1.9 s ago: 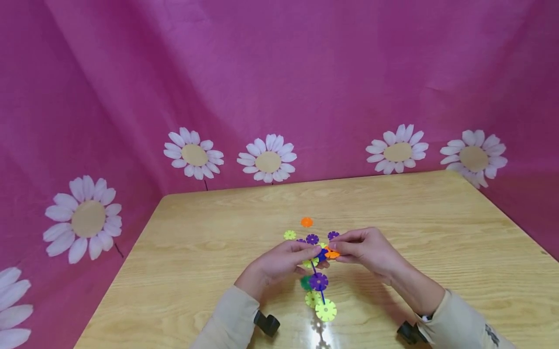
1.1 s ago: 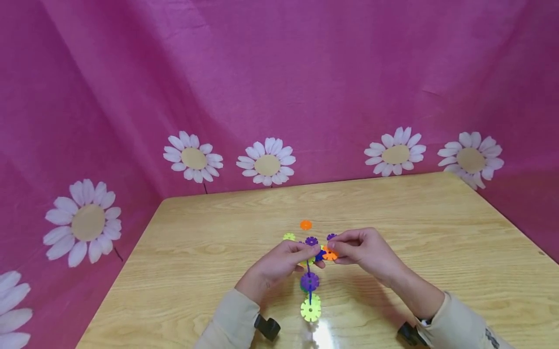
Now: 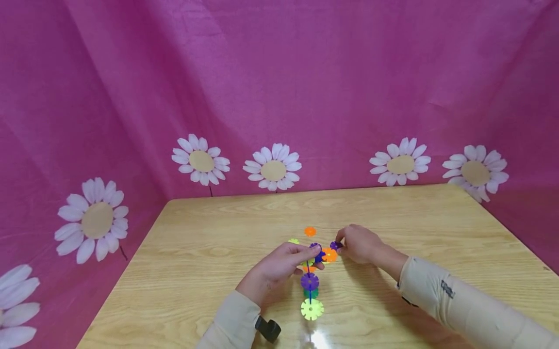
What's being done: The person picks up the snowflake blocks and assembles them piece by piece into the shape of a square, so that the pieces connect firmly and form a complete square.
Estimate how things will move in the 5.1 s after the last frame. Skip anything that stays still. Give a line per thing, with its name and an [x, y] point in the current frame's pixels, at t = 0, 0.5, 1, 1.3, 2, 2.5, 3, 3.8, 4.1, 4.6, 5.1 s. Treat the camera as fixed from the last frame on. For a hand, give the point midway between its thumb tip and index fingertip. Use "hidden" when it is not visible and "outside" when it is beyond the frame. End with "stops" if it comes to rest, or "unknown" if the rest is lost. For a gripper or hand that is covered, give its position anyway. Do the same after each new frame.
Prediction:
multicolored snowflake block assembly: [310, 281] [310, 282] [309, 280] [309, 281] [306, 279] [306, 279] [307, 280] [314, 285] [317, 290] [313, 300] [312, 300]
orange snowflake block: [329, 255] [330, 256] [328, 255] [328, 254] [327, 253] [327, 253] [327, 253] [329, 256] [330, 261] [326, 272] [322, 271]
purple snowflake block: [335, 245] [336, 245] [338, 245] [341, 248] [341, 251] [341, 252] [339, 249] [339, 251] [340, 256] [335, 263] [331, 261]
right hand: [337, 245] [338, 245] [341, 241] [344, 244] [346, 248] [345, 248] [342, 247] [341, 247] [341, 250] [336, 258] [334, 256]

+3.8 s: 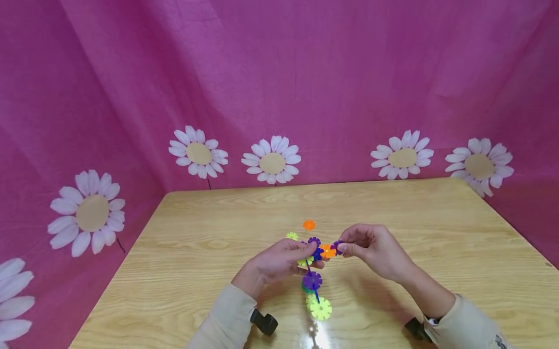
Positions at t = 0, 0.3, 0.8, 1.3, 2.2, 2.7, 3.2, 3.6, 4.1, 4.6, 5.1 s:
multicolored snowflake block assembly: [312, 280] [314, 286] [311, 295] [309, 295] [304, 284] [305, 285] [305, 285] [305, 285] [305, 287] stops
orange snowflake block: [328, 251] [328, 256] [324, 267] [320, 266] [312, 257] [313, 257] [313, 256] [313, 257] [314, 258] stops
purple snowflake block: [337, 247] [338, 251] [332, 259] [328, 257] [317, 246] [318, 246] [318, 246] [318, 247] [319, 249] [321, 250] [322, 253]
yellow-green snowflake block: [324, 252] [324, 252] [324, 252] [324, 252] [325, 252] [329, 254] [332, 252] stops
right hand: [340, 243] [340, 246] [334, 254] [332, 251] [325, 252] [332, 247] [335, 246] [338, 242] stops

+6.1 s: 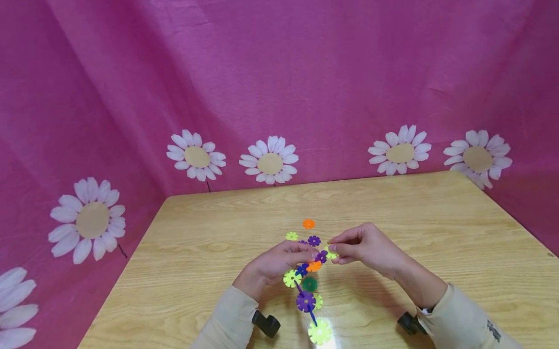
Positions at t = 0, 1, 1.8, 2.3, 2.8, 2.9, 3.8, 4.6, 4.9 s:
multicolored snowflake block assembly: [302, 294] [317, 300] [297, 297] [296, 294] [296, 294] [297, 294] [301, 294] stops
orange snowflake block: [314, 267] [320, 268] [303, 265] [300, 261] [301, 262] stops
purple snowflake block: [321, 257] [326, 257] [310, 255] [308, 251] stops
yellow-green snowflake block: [330, 253] [331, 253] [319, 249] [315, 245] [317, 247] [317, 246] [316, 244] stops
yellow-green snowflake block: [316, 302] [316, 302] [316, 302] [316, 300] [327, 295] [329, 295] [333, 246] [327, 244] [324, 244]
left hand: [319, 253] [324, 253] [319, 245] [316, 243] stops
right hand: [332, 243] [330, 241] [333, 246] [321, 299] [329, 296] [332, 295] [337, 244] [333, 244] [332, 246]

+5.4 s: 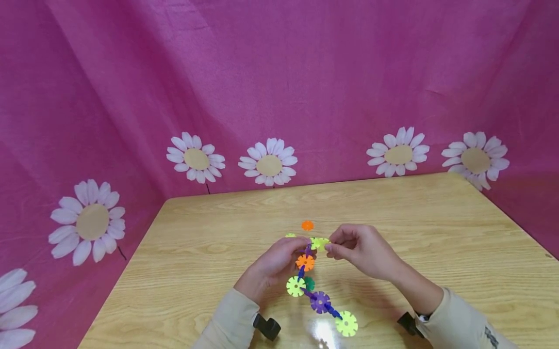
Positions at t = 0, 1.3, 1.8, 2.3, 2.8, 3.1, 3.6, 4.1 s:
yellow-green snowflake block: [314, 243] [308, 252] [301, 247] stops
yellow-green snowflake block: [321, 244] [321, 251] [314, 243] stops
green snowflake block: [308, 283] [308, 283] [308, 283] [306, 281] [316, 266] [321, 251] [325, 244] [326, 243]
right hand: [329, 245] [326, 252] [322, 278] [319, 279] [323, 262] [327, 248] [331, 243] [331, 245]

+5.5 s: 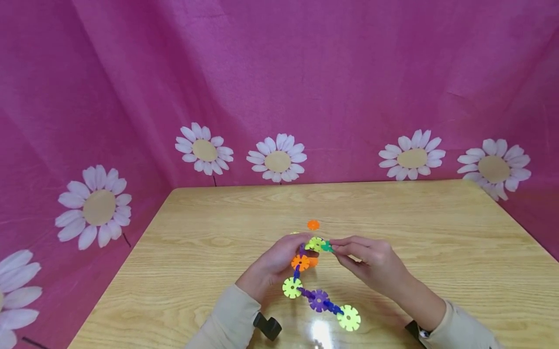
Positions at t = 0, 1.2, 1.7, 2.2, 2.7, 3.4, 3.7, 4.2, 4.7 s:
multicolored snowflake block assembly: [307, 292] [317, 297] [310, 294] [311, 292] [312, 288] [320, 288] stops
yellow-green snowflake block: [315, 243] [321, 247] [314, 246] [312, 243] [310, 240] [313, 230] stops
green snowflake block: [328, 246] [328, 247] [325, 245] [322, 241] [320, 236] [323, 230] stops
orange snowflake block: [313, 261] [313, 261] [313, 261] [313, 261] [319, 250] [339, 227] stops
left hand: [321, 238] [322, 240] [317, 237] [313, 235] [311, 230] [315, 227] stops
right hand: [335, 251] [335, 246] [333, 241] [316, 256] [322, 247] [339, 225] stops

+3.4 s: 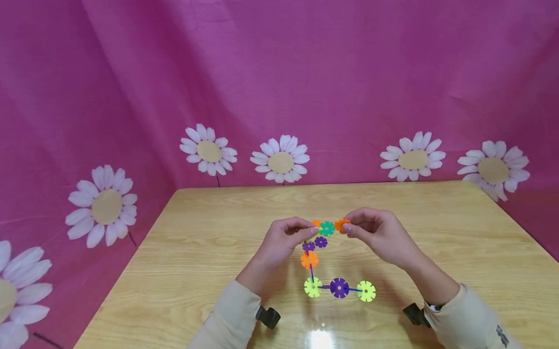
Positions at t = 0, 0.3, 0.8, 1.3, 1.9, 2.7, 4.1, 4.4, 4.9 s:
multicolored snowflake block assembly: [324, 286] [324, 285] [320, 286] [322, 285] [317, 286] [311, 286] [314, 287] [311, 286] [320, 287]

